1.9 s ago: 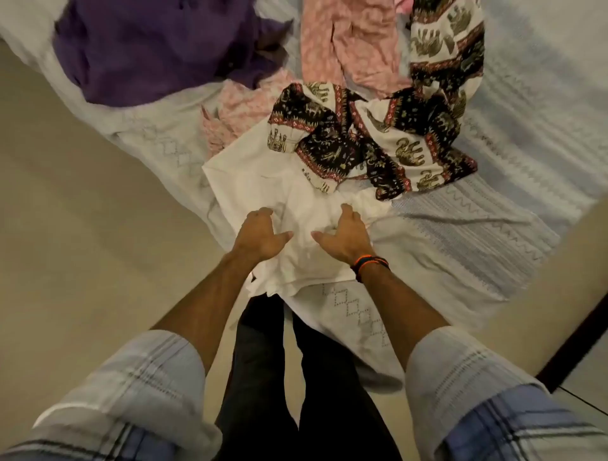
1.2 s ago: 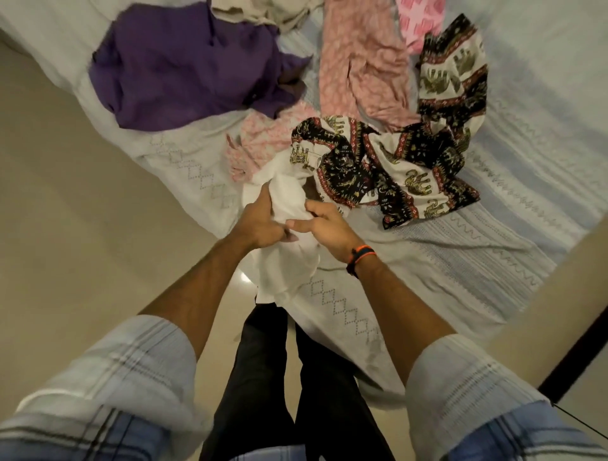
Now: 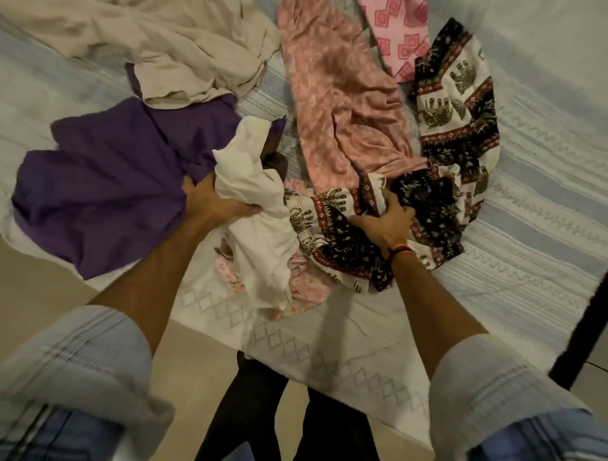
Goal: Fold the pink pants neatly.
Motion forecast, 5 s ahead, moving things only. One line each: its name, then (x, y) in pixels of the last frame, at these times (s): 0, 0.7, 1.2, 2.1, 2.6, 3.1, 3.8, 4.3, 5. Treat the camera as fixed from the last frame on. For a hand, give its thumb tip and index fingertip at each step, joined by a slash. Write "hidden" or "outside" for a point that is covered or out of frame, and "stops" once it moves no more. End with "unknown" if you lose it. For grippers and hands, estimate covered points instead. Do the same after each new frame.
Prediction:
white garment: (257, 214) (241, 205) outside (63, 192) (74, 177) stops
black elephant-print garment: (409, 204) (338, 180) (220, 78) (195, 129) (227, 184) stops
purple garment: (123, 181) (147, 196) (201, 217) outside stops
peach patterned garment: (347, 119) (347, 119) (347, 119) (347, 119) (347, 119) (347, 119) (310, 125) (163, 60) (129, 98)
left hand: (264, 204)/(220, 173) (248, 214)/(246, 174) unknown
right hand: (350, 214)/(387, 191) (284, 217)/(279, 189) outside (68, 185)/(109, 133) (268, 213)/(293, 190) (294, 220)/(356, 198) (293, 130)/(286, 163) (131, 14)/(109, 19) (53, 73)/(86, 78)

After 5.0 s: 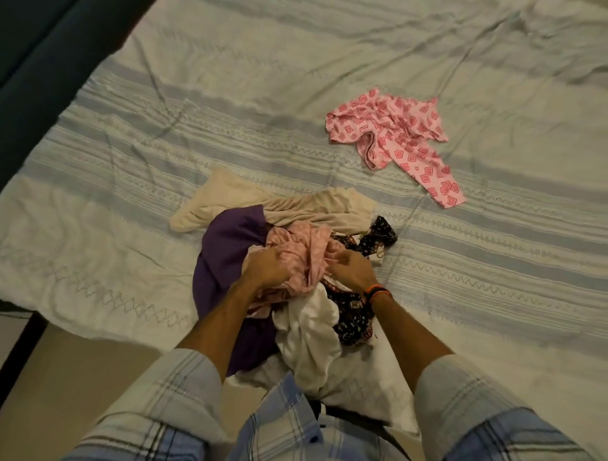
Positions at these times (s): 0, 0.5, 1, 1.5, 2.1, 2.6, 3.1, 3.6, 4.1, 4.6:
pink diamond-print pants: (391, 131) (391, 131) (391, 131) (388, 132) (362, 168) (317, 213) (320, 256) (318, 249) (291, 231) (289, 203)
beige top: (271, 204) (271, 204) (305, 165) (301, 164) (257, 163) (150, 329) outside outside hidden hidden
peach patterned garment: (296, 259) (298, 275) stops
left hand: (293, 277)/(283, 255) (345, 203)/(338, 188) (341, 199)/(344, 192) (339, 199)/(336, 188) (314, 212)/(319, 205) (265, 249)/(264, 231) (272, 331)/(270, 312) (262, 292)/(262, 286) (241, 241)/(226, 225) (193, 233)/(179, 242)
right hand: (324, 266)/(328, 262) (369, 201)/(374, 195) (366, 186)/(364, 173) (370, 173)/(368, 169) (316, 215)/(321, 203) (298, 248)/(284, 229) (306, 341)/(295, 323) (281, 323)/(286, 296) (256, 231)/(266, 237) (289, 141)/(283, 133)

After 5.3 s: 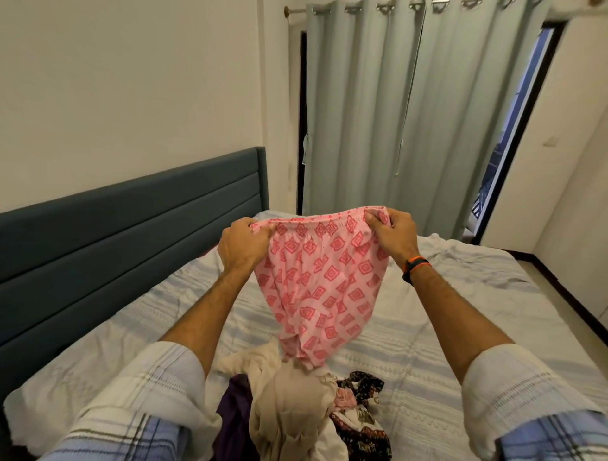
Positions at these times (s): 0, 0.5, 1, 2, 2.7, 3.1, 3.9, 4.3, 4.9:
pink diamond-print pants: (318, 280) (337, 255) (362, 254) (556, 309) outside outside outside (596, 312) (607, 328)
left hand: (272, 219)/(266, 234) (297, 189)/(293, 194) (333, 151)/(331, 160) (518, 188)/(517, 193) (562, 200)/(568, 206) (567, 219)/(579, 226) outside outside (598, 246)/(585, 255)
right hand: (368, 212)/(366, 212) (401, 181)/(399, 185) (443, 160)/(440, 163) outside outside outside outside outside outside

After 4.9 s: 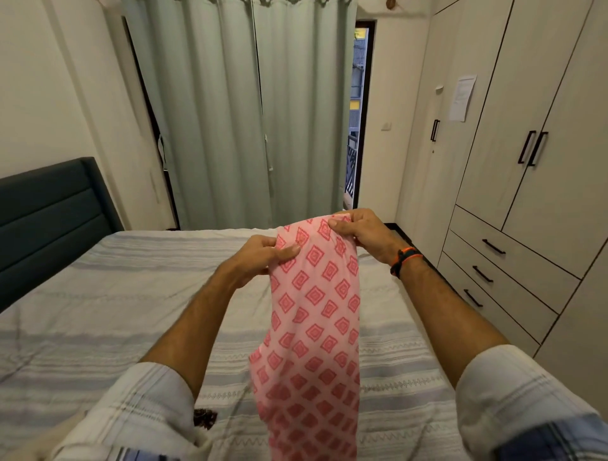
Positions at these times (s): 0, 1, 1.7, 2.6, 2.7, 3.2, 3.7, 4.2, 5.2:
pink diamond-print pants: (312, 333) (308, 320) (306, 292) (311, 355) (308, 364) (303, 402) outside outside outside
left hand: (300, 248)/(299, 257) (292, 259)/(294, 268) (293, 223)/(290, 225) (280, 366)/(284, 363) (285, 395)/(284, 393) outside outside outside outside
right hand: (329, 223)/(322, 229) (340, 239)/(335, 253) (327, 215)/(328, 226) (327, 340)/(338, 359) (327, 370)/(338, 389) (335, 458)/outside outside outside outside

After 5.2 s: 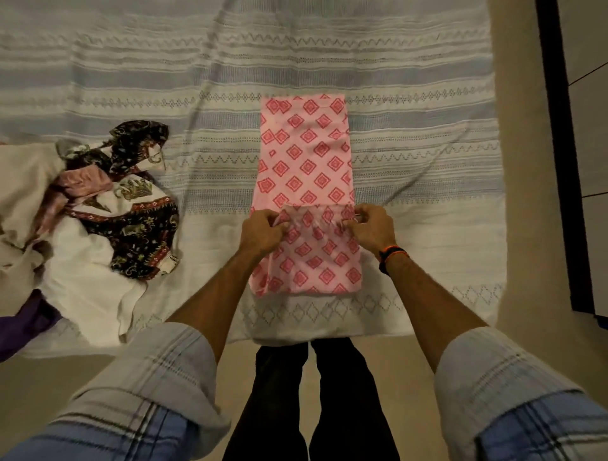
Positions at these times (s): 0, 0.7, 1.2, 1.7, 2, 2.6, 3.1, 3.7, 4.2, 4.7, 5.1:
pink diamond-print pants: (306, 195) (303, 191) (303, 191) (305, 214) (310, 263) (311, 247) (305, 222) (304, 212) (302, 207) (314, 212) (380, 237)
left hand: (288, 221)/(283, 222) (294, 276)/(293, 253) (274, 282)/(285, 252) (267, 302)/(282, 280) (272, 352)/(284, 332) (271, 301)/(274, 284) (247, 216)/(255, 201) (250, 172)/(246, 165) (279, 209)/(265, 216) (291, 217)/(282, 208) (356, 241)/(342, 227)
right hand: (344, 220)/(347, 211) (324, 279)/(323, 253) (337, 276)/(330, 256) (357, 292)/(344, 281) (368, 337)/(357, 326) (364, 286)/(360, 277) (353, 201)/(349, 195) (350, 164)/(340, 159) (329, 203)/(344, 203) (340, 205)/(345, 197) (412, 234)/(416, 225)

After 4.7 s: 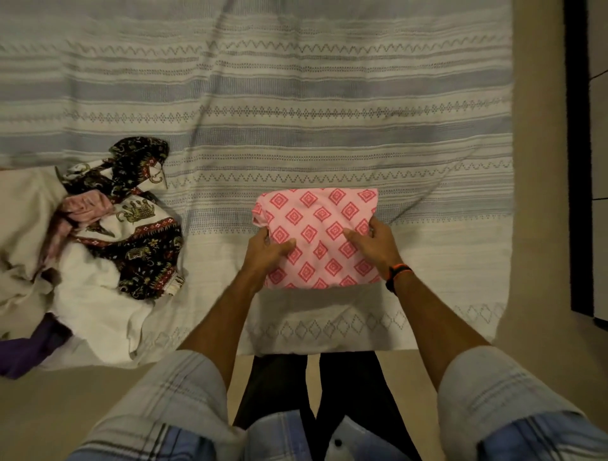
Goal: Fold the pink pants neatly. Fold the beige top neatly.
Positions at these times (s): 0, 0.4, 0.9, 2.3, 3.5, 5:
pink diamond-print pants: (317, 238) (377, 265) (450, 288) (437, 249) stops
beige top: (27, 238) (27, 238) (27, 238) (27, 238) (27, 238) (40, 221)
left hand: (294, 244)/(285, 232) (360, 276)/(345, 258) (442, 302)/(426, 283) (460, 325)/(422, 290) (82, 432)/(53, 410) outside
right hand: (344, 232)/(349, 222) (415, 269)/(420, 258) (497, 291)/(499, 279) (479, 310)/(475, 277) (127, 386)/(120, 349) (1, 321)/(14, 319)

